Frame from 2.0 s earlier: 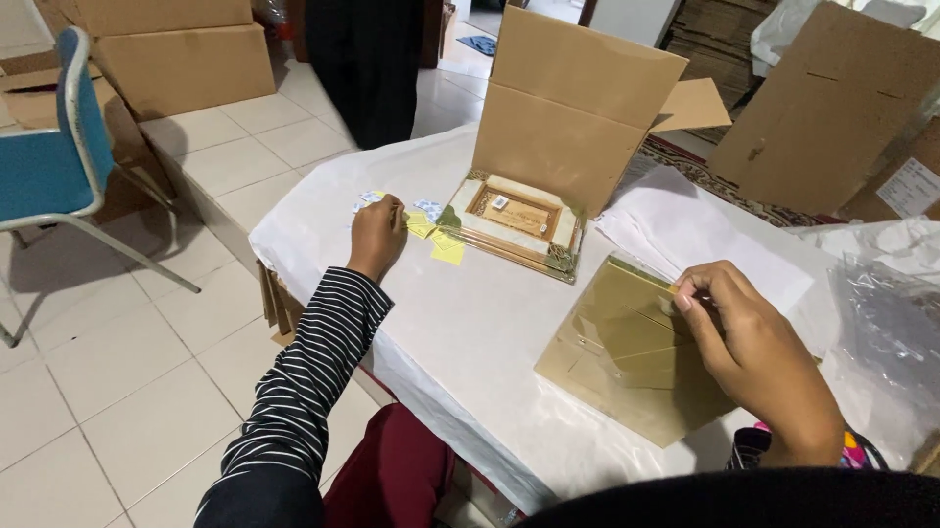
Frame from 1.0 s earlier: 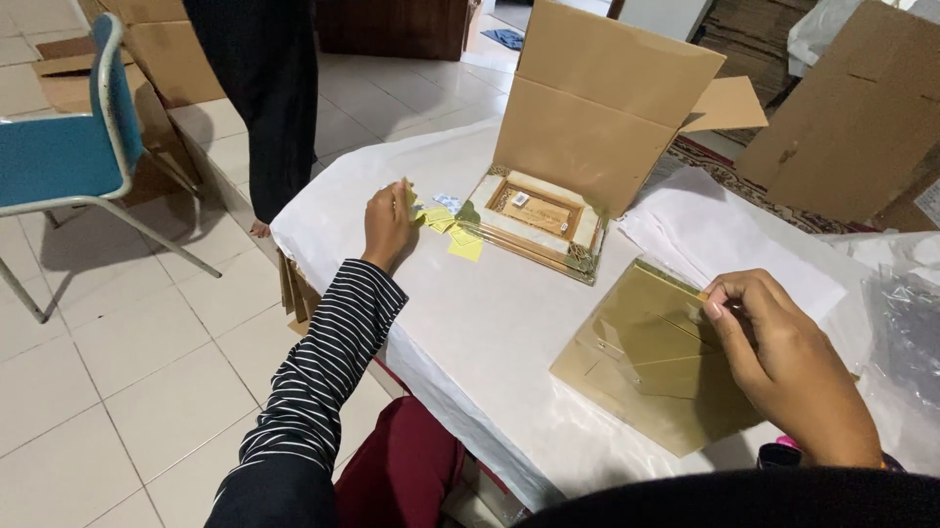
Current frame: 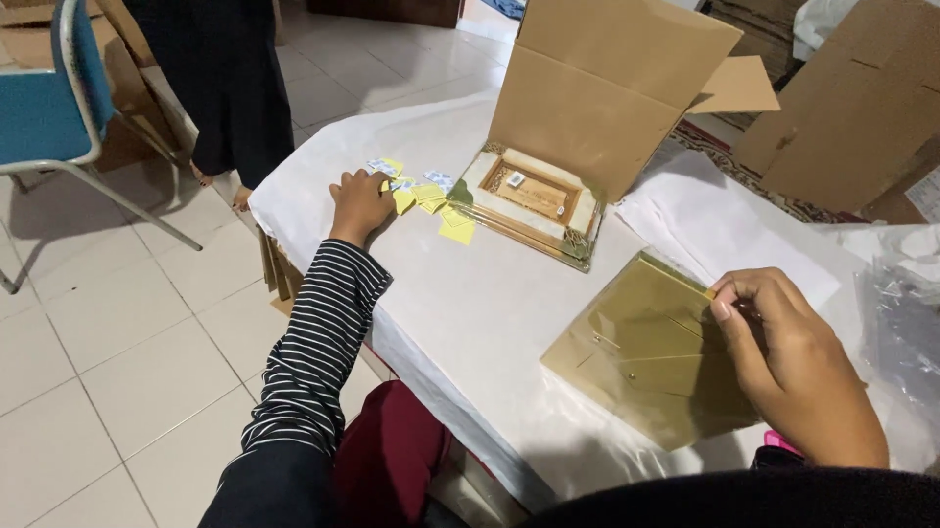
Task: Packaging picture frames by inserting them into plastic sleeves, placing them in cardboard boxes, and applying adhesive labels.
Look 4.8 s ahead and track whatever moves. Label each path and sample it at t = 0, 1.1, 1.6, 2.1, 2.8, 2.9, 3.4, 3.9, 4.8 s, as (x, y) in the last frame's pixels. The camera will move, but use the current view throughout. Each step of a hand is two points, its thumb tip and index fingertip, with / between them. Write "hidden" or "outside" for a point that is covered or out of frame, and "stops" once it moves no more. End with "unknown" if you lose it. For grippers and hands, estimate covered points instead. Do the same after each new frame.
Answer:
olive-backed picture frame in clear plastic sleeve: (649, 352) (669, 356) (679, 343) (669, 339) (667, 323) (662, 321) (653, 299) (658, 299) (664, 303)
yellow printed paper label: hidden (648, 222) (728, 249) (732, 251) (727, 223) (721, 217) (694, 203) (699, 220) (735, 262)
blue and white silica gel packet: hidden (713, 230) (779, 266) (773, 260) (742, 245) (742, 238) (705, 258) (736, 256) hidden
left hand: (385, 191)/(389, 178) (701, 239)/(713, 234) (762, 277)/(741, 282) (745, 270)/(735, 282) (720, 233)/(714, 246) (704, 226)/(705, 236) (689, 213)/(693, 232) (727, 231)/(678, 249) (681, 242)/(730, 220)
right hand: (725, 306)/(716, 307) (720, 315)/(726, 282) (742, 289)/(752, 251) (747, 285)/(759, 256) (739, 275)/(775, 249) (736, 270)/(789, 239) (709, 283)/(735, 255) (735, 275)/(777, 246) (746, 285)/(801, 266)

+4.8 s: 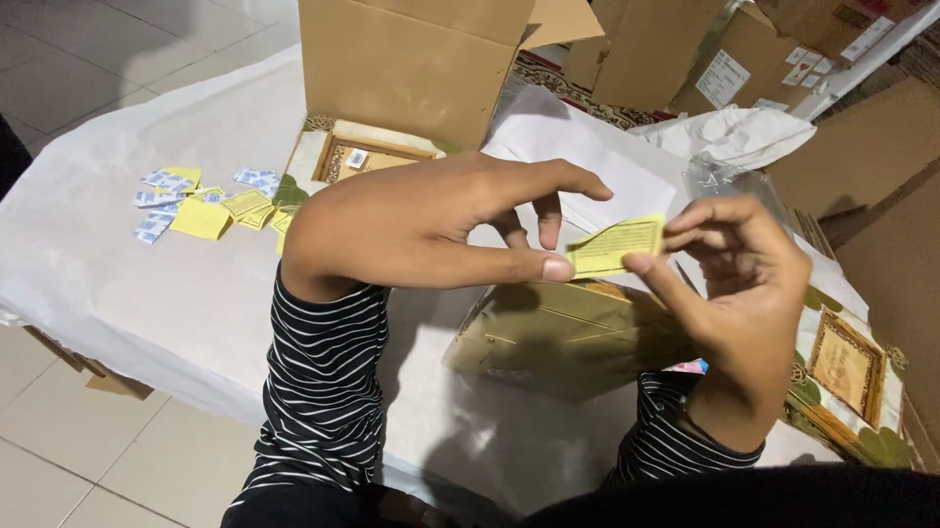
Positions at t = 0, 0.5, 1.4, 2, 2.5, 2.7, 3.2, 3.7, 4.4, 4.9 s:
yellow printed paper label: (615, 246) (604, 236) (601, 240) (604, 238) (585, 257) (580, 266) (559, 277) (563, 289) stops
left hand: (561, 263)/(603, 205) (555, 279)/(563, 229) (526, 298)/(559, 254) (524, 299)/(559, 253) (521, 298)/(552, 254) (531, 303)/(560, 261) (543, 309)/(586, 237) (548, 297)/(575, 259) (548, 260)/(577, 247) (563, 252)/(578, 243)
right hand: (627, 257)/(673, 225) (621, 244)/(654, 215) (617, 242)/(643, 223) (620, 239)/(647, 222) (611, 250)/(614, 231) (604, 262)/(609, 241) (584, 269)/(591, 265) (568, 292)/(577, 266) (578, 265)/(593, 267) (571, 273)/(582, 260)

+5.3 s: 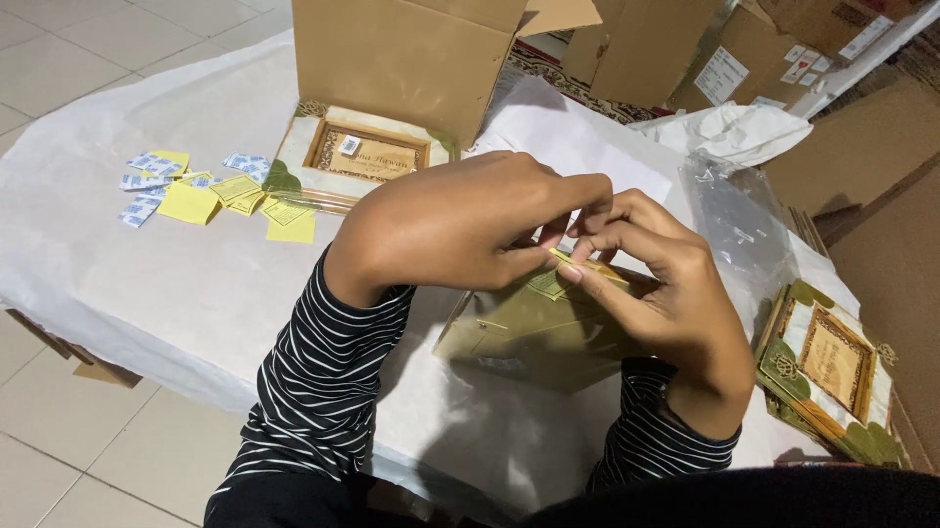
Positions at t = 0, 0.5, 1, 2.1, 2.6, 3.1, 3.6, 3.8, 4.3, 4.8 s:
yellow printed paper label: (555, 279) (548, 290) (560, 282) (555, 285) (554, 281) (546, 286) (538, 289) (537, 293) (538, 286) (550, 299)
left hand: (552, 240)/(571, 233) (557, 257)/(579, 242) (561, 260)/(579, 236) (550, 249)/(591, 244) (547, 265)/(570, 231) (537, 267)/(570, 231) (534, 253)/(568, 233) (545, 262)/(559, 232) (501, 276)/(539, 225) (529, 320)/(533, 245)
right hand: (565, 268)/(575, 261) (567, 277)/(561, 269) (561, 278)/(567, 259) (558, 287)/(565, 267) (558, 283)/(565, 257) (558, 282)/(565, 272) (564, 280)/(562, 271) (555, 283)/(566, 255) (555, 275)/(576, 228) (600, 311)/(608, 215)

